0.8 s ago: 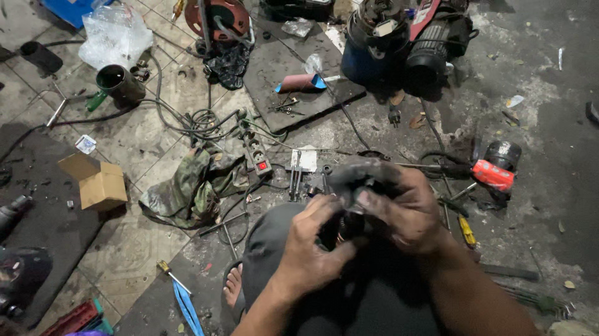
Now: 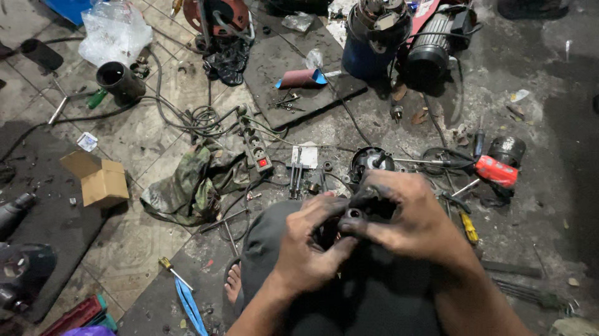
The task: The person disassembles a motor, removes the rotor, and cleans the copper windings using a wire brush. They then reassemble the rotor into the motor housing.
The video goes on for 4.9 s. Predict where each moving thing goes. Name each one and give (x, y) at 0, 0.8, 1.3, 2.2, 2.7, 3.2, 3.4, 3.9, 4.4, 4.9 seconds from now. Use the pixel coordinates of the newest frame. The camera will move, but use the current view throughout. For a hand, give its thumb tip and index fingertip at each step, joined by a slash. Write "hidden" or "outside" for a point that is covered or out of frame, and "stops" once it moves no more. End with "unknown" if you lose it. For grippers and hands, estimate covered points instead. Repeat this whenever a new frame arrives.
motor rotor with copper windings: (348, 227) (347, 224) (349, 223) (347, 222) (346, 222) (347, 221) (347, 219) (338, 225) (309, 233) (299, 233)
thin metal rod: hidden (372, 196) (389, 188) (368, 192) (364, 193) (362, 195) (367, 188) (451, 234) (483, 251) (487, 257)
left hand: (352, 241)/(348, 207) (359, 238)/(344, 204) (357, 245)/(355, 206) (354, 242)/(344, 201) (357, 241)/(345, 204) (354, 235)/(349, 200) (350, 240)/(342, 201) (353, 242)/(344, 208) (327, 247)/(316, 211) (314, 248)/(304, 220)
right hand: (349, 227)/(363, 205) (357, 229)/(358, 198) (374, 219)/(366, 191) (366, 230)/(357, 200) (364, 230)/(357, 196) (364, 229)/(358, 196) (364, 227)/(364, 185) (446, 184)/(443, 165) (477, 253)/(480, 248) (427, 233)/(439, 219)

